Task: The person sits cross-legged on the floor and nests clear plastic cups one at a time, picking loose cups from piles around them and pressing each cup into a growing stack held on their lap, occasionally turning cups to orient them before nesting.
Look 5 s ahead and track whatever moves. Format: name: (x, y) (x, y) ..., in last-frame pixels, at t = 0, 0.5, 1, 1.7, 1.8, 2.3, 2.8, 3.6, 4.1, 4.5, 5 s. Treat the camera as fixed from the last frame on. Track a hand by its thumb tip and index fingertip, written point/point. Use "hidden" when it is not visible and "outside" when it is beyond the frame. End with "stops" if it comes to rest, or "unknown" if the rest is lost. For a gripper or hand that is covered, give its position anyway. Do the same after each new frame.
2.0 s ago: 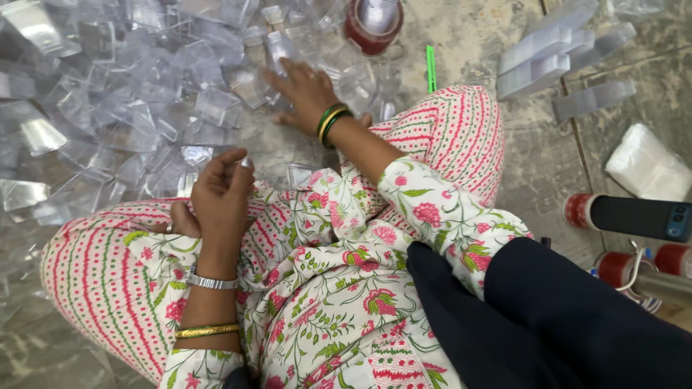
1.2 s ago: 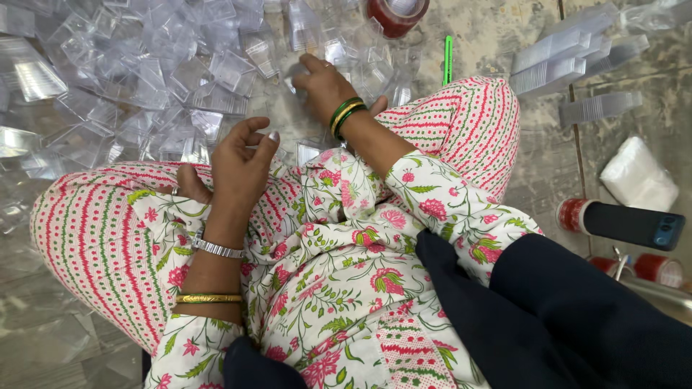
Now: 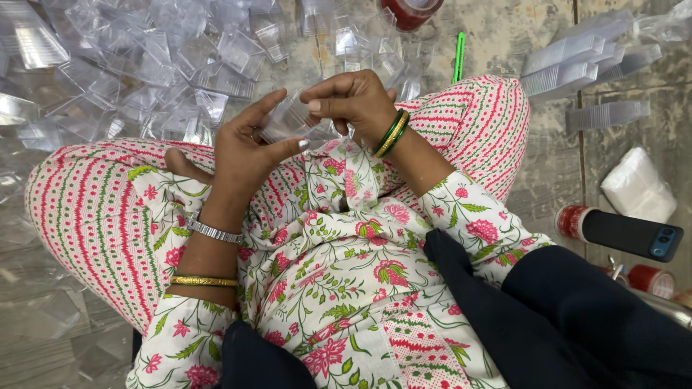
stack of clear plastic cups: (287, 119) (257, 119) (258, 121) (256, 136) (257, 138) (265, 142) (262, 142) (272, 151) (270, 160) (269, 157) (268, 154)
clear plastic cup: hidden hidden (333, 89) (326, 94) (324, 91) (317, 116) hidden hidden hidden hidden hidden
left hand: (302, 142)/(284, 90) (280, 120)/(244, 93) (238, 95)/(243, 105) (258, 107)/(251, 120) (260, 103)/(253, 117) (268, 118)/(260, 125) (221, 102)/(262, 116) (291, 154)/(277, 127) (268, 126)/(265, 133) (262, 118)/(261, 129) (262, 117)/(259, 127)
right hand: (315, 104)/(308, 97) (311, 106)/(306, 99) (332, 138)/(324, 133) (333, 108)/(339, 103) (320, 107)/(327, 107) (321, 122)/(324, 113) (311, 138)/(306, 126) (300, 143)/(284, 136) (345, 84)/(335, 71) (345, 88)/(339, 83) (325, 96)/(327, 84)

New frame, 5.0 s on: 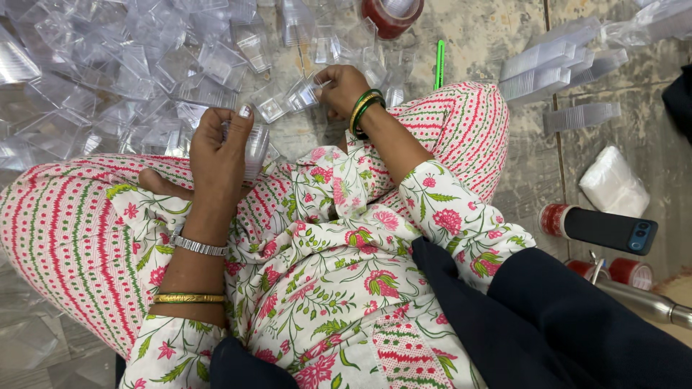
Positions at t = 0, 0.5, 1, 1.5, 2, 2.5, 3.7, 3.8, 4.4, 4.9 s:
stack of clear plastic cups: (253, 151) (256, 150) (260, 142) (258, 136) (252, 130) (275, 151) (259, 156) (264, 153) (275, 144) (259, 136)
clear plastic cup: hidden hidden hidden hidden hidden (329, 47) (304, 71) (303, 78) (307, 93) hidden
left hand: (245, 112)/(243, 123) (255, 117)/(249, 126) (258, 116)/(249, 110) (250, 105)/(238, 98) (240, 99)/(232, 95) (270, 124)/(267, 98) (249, 113)/(254, 112) (258, 117)/(259, 114) (282, 126)/(268, 92) (256, 114)/(238, 84)
right hand: (310, 92)/(311, 80) (303, 93)/(298, 76) (272, 56)/(254, 19) (306, 73)/(308, 67) (288, 100)/(279, 87) (304, 124)/(291, 120) (302, 52)/(307, 40) (306, 56)/(312, 47) (312, 82)/(312, 70) (356, 45)/(362, 39)

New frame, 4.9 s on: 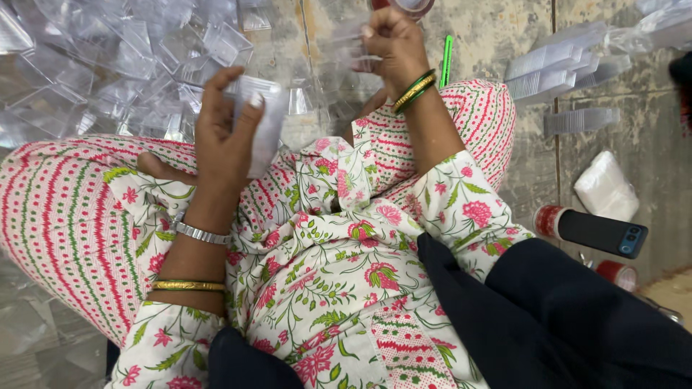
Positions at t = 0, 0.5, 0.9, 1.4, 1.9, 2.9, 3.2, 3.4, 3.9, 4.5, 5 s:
stack of clear plastic cups: (261, 124) (247, 122) (245, 118) (247, 119) (246, 122) (258, 126) (254, 128) (250, 124) (258, 121) (260, 121) (237, 110)
clear plastic cup: hidden hidden hidden hidden hidden hidden hidden hidden (297, 48) (264, 77) hidden
left hand: (259, 102)/(241, 68) (228, 90)/(213, 64) (224, 80)/(209, 56) (220, 78)/(224, 62) (215, 84)/(222, 68) (210, 82)/(257, 77) (191, 72)/(260, 69) (185, 66)/(252, 59) (211, 72)/(251, 63) (244, 91)/(239, 54) (182, 67)/(222, 47)
right hand: (362, 35)/(369, 30) (310, 82)/(308, 73) (318, 66)/(321, 58) (343, 82)/(341, 69) (333, 51)/(333, 46) (301, 57)/(294, 31) (307, 89)/(300, 66) (310, 87)/(296, 51) (307, 30)/(304, 8) (283, 64)/(266, 69) (268, 194)/(259, 48)

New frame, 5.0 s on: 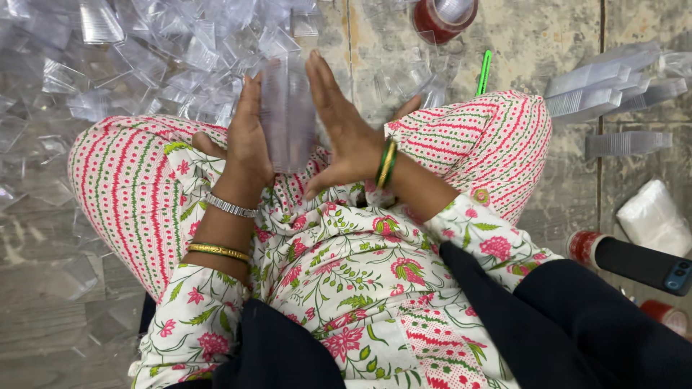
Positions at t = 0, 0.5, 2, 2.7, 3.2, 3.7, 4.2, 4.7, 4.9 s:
stack of clear plastic cups: (288, 115) (352, 58) (611, 139) stops
left hand: (243, 75)/(279, 60) (217, 78)/(287, 84) (240, 87)/(234, 74) (236, 84)/(215, 80) (311, 104)/(284, 79) (315, 116)/(282, 89) (303, 113)/(268, 76) (269, 107)/(259, 81) (257, 95)/(251, 74)
right hand: (305, 195)/(313, 61) (416, 39)/(320, 57) (422, 24)/outside (236, 111)/(220, 88) unknown

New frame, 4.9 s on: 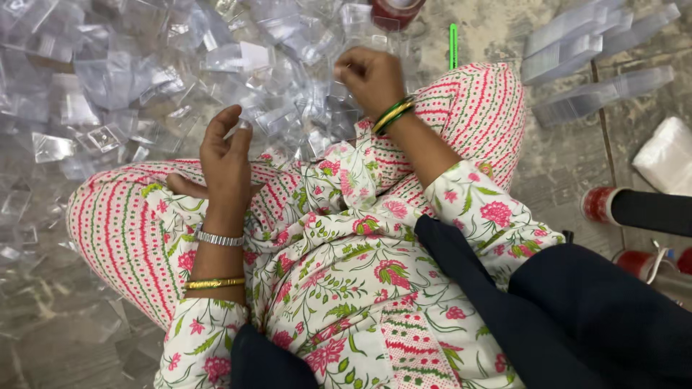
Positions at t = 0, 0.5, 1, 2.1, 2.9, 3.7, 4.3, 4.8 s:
stack of clear plastic cups: hidden hidden (275, 127) (277, 132) (255, 139) (234, 131) (261, 130) (287, 138)
left hand: (246, 126)/(237, 107) (268, 129)/(254, 108) (289, 133)/(276, 103) (299, 139)/(237, 86) (259, 130)/(250, 117) (208, 115)/(211, 110) (258, 117)/(257, 103) (302, 143)/(292, 111)
right hand: (336, 72)/(337, 67) (302, 114)/(299, 94) (305, 99)/(303, 84) (317, 123)/(305, 108) (425, 10)/(429, 17) (303, 136)/(296, 130) (327, 100)/(323, 90) (319, 129)/(308, 122)

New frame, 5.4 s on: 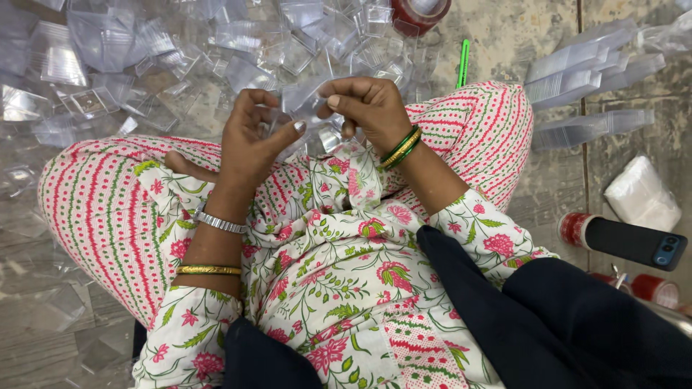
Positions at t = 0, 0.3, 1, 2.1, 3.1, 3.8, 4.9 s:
stack of clear plastic cups: (281, 130) (292, 142) (271, 132) (281, 140) (291, 128) (271, 123) (258, 126)
clear plastic cup: hidden hidden hidden (332, 87) (314, 91) hidden hidden
left hand: (301, 126)/(280, 96) (309, 138)/(302, 110) (259, 93)/(267, 105) (288, 109)/(285, 101) (299, 127)/(291, 95) (265, 97)/(261, 77) (225, 86)/(252, 71)
right hand: (334, 98)/(324, 91) (320, 114)/(307, 108) (383, 59)/(388, 42) (339, 93)/(356, 83) (331, 103)/(343, 108) (325, 90)/(323, 90) (303, 103)/(301, 90)

